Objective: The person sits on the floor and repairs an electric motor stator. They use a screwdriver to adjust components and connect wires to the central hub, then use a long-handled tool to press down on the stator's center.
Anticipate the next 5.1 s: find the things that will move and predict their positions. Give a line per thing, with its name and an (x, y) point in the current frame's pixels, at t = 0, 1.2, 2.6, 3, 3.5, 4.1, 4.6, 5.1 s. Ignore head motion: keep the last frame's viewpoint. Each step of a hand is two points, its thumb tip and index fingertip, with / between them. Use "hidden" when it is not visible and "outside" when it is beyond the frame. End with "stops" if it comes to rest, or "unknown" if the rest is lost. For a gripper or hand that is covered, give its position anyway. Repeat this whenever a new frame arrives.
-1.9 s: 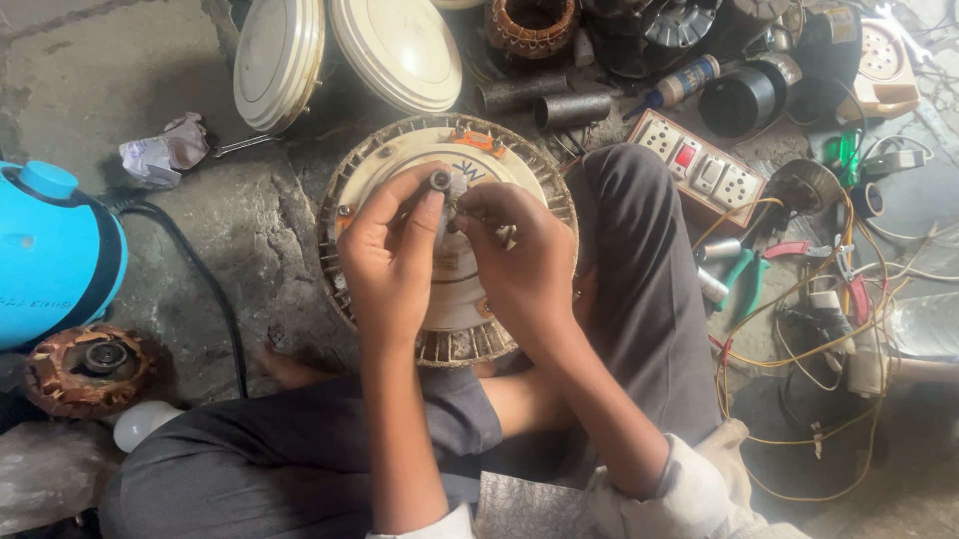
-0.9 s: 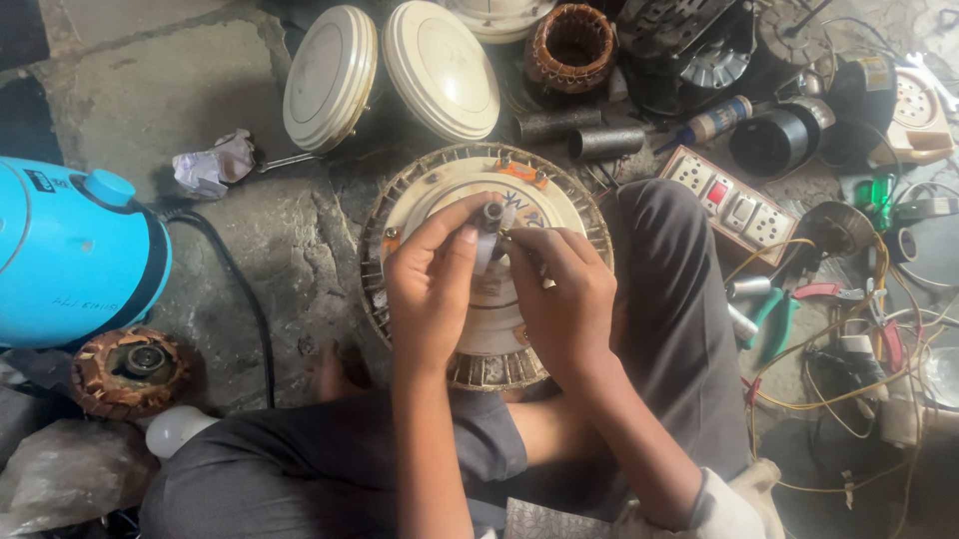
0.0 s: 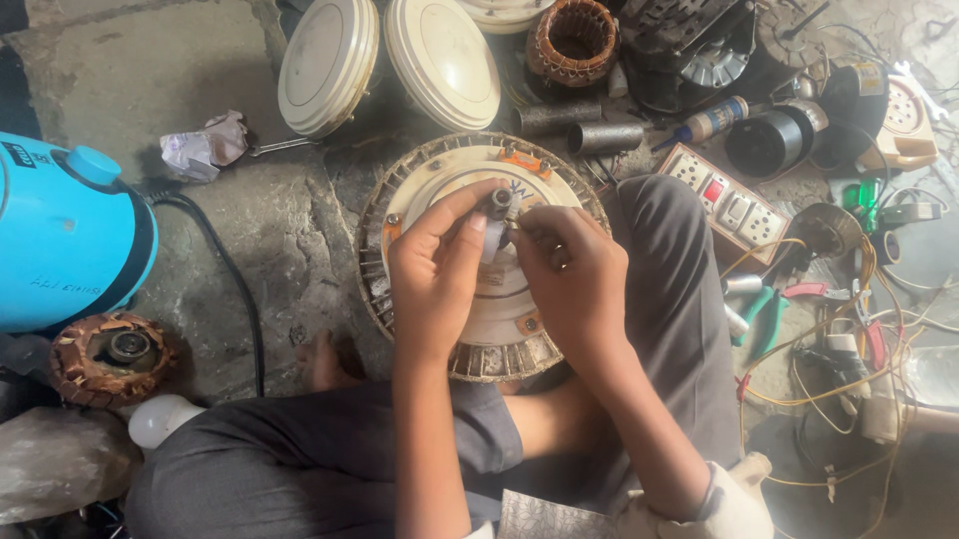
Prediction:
cream ceiling fan motor with vented rim: (482, 256) (477, 255) (505, 238) (517, 253) (510, 269) (472, 260) (442, 260) (435, 262)
yellow tester screwdriver: hidden hidden (579, 329) (579, 329) (597, 315) (632, 287) (529, 201) (492, 193)
left hand: (482, 215)/(496, 183) (481, 213)/(496, 180) (483, 208)/(467, 175) (474, 220)/(455, 189) (466, 233)/(452, 199) (473, 228)/(460, 193) (473, 218)/(457, 186) (472, 216)/(454, 183)
right hand: (519, 235)/(527, 222) (521, 224)/(523, 212) (714, 392)/(728, 386) (668, 381)/(659, 351) (565, 347)/(574, 311) (681, 321)/(658, 274) (559, 229)/(531, 178) (527, 218)/(509, 175)

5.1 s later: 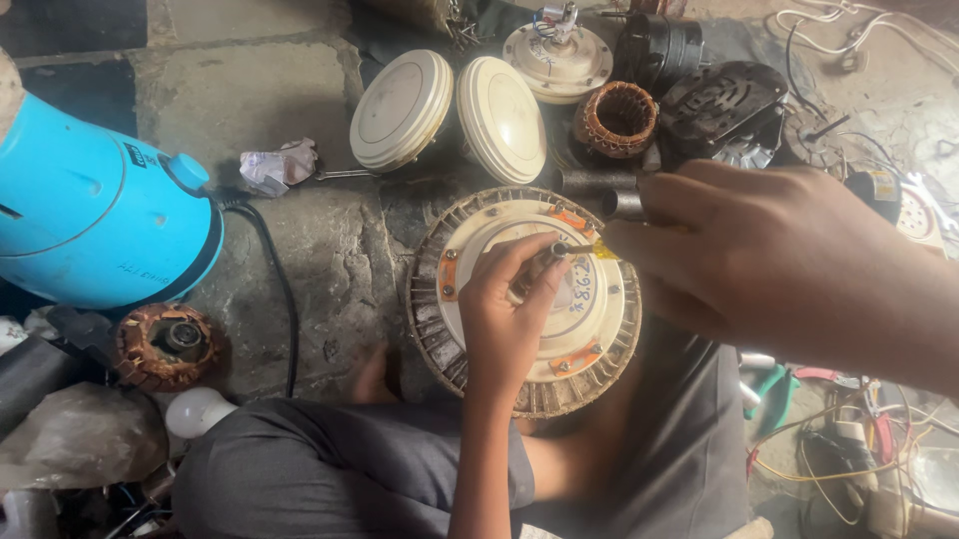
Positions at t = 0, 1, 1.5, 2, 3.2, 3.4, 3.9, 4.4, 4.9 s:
yellow tester screwdriver: (604, 250) (615, 274) (707, 238) (641, 274) (617, 270) (628, 243) (627, 259) (625, 269) (624, 286)
left hand: (562, 265)/(552, 236) (565, 266)/(556, 234) (564, 261)/(551, 241) (564, 264)/(548, 241) (562, 258)/(556, 240) (573, 258)/(565, 236) stops
right hand: (635, 273)/(626, 238) (655, 324)/(637, 274) (738, 285)/(721, 224) (683, 307)/(657, 272) (654, 303)/(630, 259) (670, 263)/(646, 230) (666, 289)/(643, 246) (660, 309)/(640, 265) (656, 331)/(641, 288)

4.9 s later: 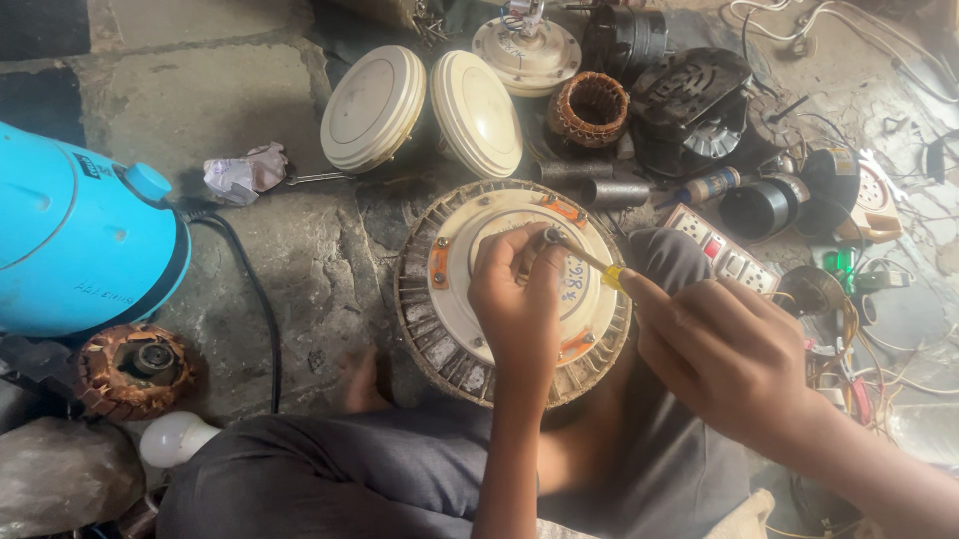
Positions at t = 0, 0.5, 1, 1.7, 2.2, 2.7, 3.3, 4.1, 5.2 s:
cream ceiling fan motor with vented rim: (512, 293) (517, 299) (517, 294) (516, 292) (513, 293) (540, 300) (549, 294) (531, 291) (542, 279)
yellow tester screwdriver: (614, 277) (610, 298) (630, 276) (626, 258) (609, 290) (695, 234) (687, 351) (679, 373) (679, 373)
left hand: (558, 250)/(544, 233) (568, 247)/(549, 238) (558, 250)/(543, 233) (557, 248)/(542, 231) (546, 255)/(530, 232) (552, 256)/(546, 238) (505, 211)/(503, 214) (525, 244)/(520, 235) (517, 228)/(512, 220)
right hand: (649, 318)/(633, 277) (615, 337)/(612, 301) (662, 308)/(638, 261) (661, 286)/(629, 243) (632, 320)/(629, 281) (727, 279)/(700, 245) (712, 377)/(705, 351) (553, 252)/(550, 234) (533, 265)/(531, 250)

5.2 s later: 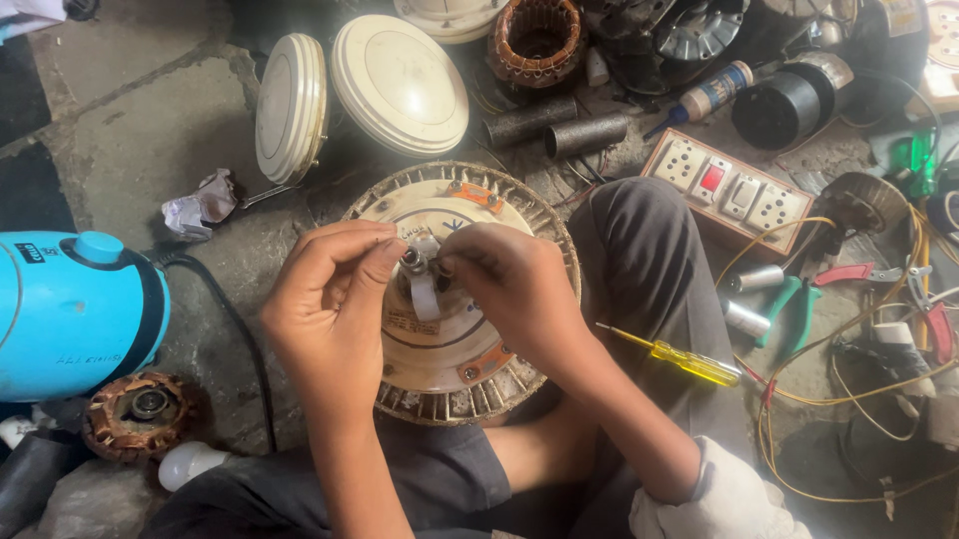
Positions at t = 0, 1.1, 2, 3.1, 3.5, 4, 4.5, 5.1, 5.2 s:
cream ceiling fan motor with vented rim: (453, 292) (448, 293) (438, 280) (415, 263) (411, 264) (400, 262) (387, 260) (414, 264) (414, 256)
left hand: (393, 247)/(384, 239) (397, 247)/(388, 238) (404, 243)/(391, 229) (414, 254)/(399, 239) (413, 260)/(399, 244) (406, 250)/(398, 238) (374, 246)/(376, 220) (444, 288)/(402, 244) (444, 284)/(403, 241)
right hand: (452, 270)/(445, 252) (452, 274)/(443, 248) (454, 271)/(454, 255) (499, 319)/(478, 280) (505, 324)/(486, 289) (480, 311)/(466, 277) (489, 332)/(446, 281) (470, 318)/(447, 263) (467, 319)/(445, 264)

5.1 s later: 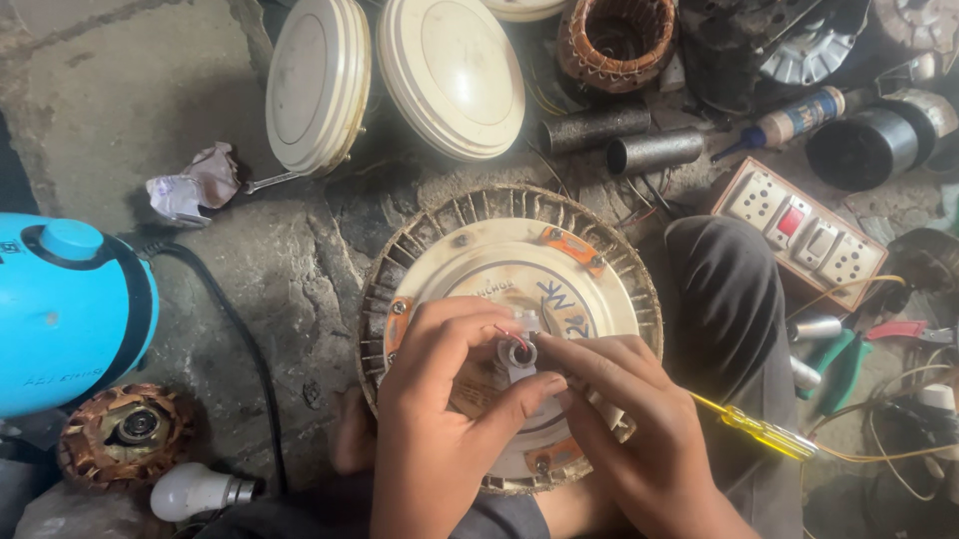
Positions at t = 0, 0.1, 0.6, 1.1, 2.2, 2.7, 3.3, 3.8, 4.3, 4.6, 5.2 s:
cream ceiling fan motor with vented rim: (511, 338) (511, 329) (531, 325) (544, 382) (540, 372) (533, 361) (536, 362) (536, 357) (535, 353) (540, 354) (544, 355)
yellow tester screwdriver: (749, 424) (749, 424) (749, 424) (749, 424) (626, 353) (615, 336) (612, 326) (609, 331) (612, 343) (610, 345) (600, 347)
left hand: (557, 382)/(512, 327) (558, 378)/(514, 323) (559, 374)/(542, 309) (540, 374)/(508, 336) (528, 357)/(498, 329) (528, 353)/(501, 324) (530, 356)/(506, 326) (532, 360)/(510, 323) (525, 354)/(504, 321) (525, 356)/(501, 323) (531, 356)/(514, 323)
right hand: (565, 401)/(547, 338) (565, 404)/(543, 337) (570, 408)/(538, 336) (586, 395)/(524, 349) (640, 380)/(638, 345) (627, 361)/(621, 328) (629, 352)/(617, 320) (618, 360)/(608, 330) (629, 365)/(619, 342) (624, 368)/(614, 342) (613, 373)/(604, 347)

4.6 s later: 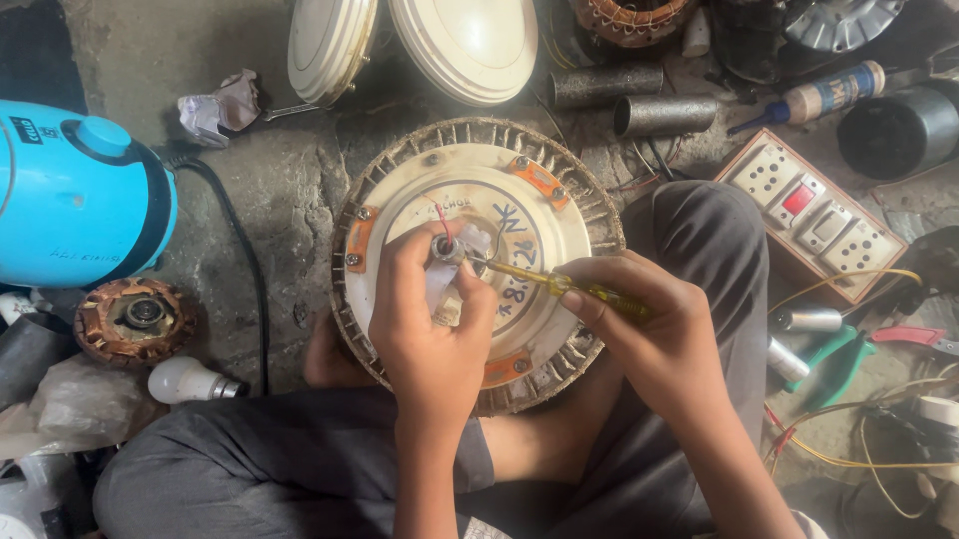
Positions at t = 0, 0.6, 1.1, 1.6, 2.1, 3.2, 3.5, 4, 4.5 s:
cream ceiling fan motor with vented rim: (478, 265) (481, 266) (461, 247) (416, 225) (410, 255) (438, 294) (436, 296) (461, 284) (467, 280)
yellow tester screwdriver: (569, 286) (560, 287) (631, 298) (686, 291) (660, 257) (507, 409) stops
left hand: (467, 267)/(440, 225) (473, 269)/(453, 227) (474, 272)/(458, 225) (465, 250)/(453, 244) (470, 272)/(445, 209) (424, 243)/(435, 212) (427, 247)/(433, 211) (430, 246)/(434, 207) (435, 242)/(439, 203)
right hand: (570, 301)/(567, 277) (557, 303)/(554, 278) (636, 309)/(632, 288) (679, 291)/(670, 288) (677, 282)/(688, 249) (483, 248)/(490, 242) (482, 246)/(494, 221) (484, 263)/(486, 245) (487, 267)/(483, 245)

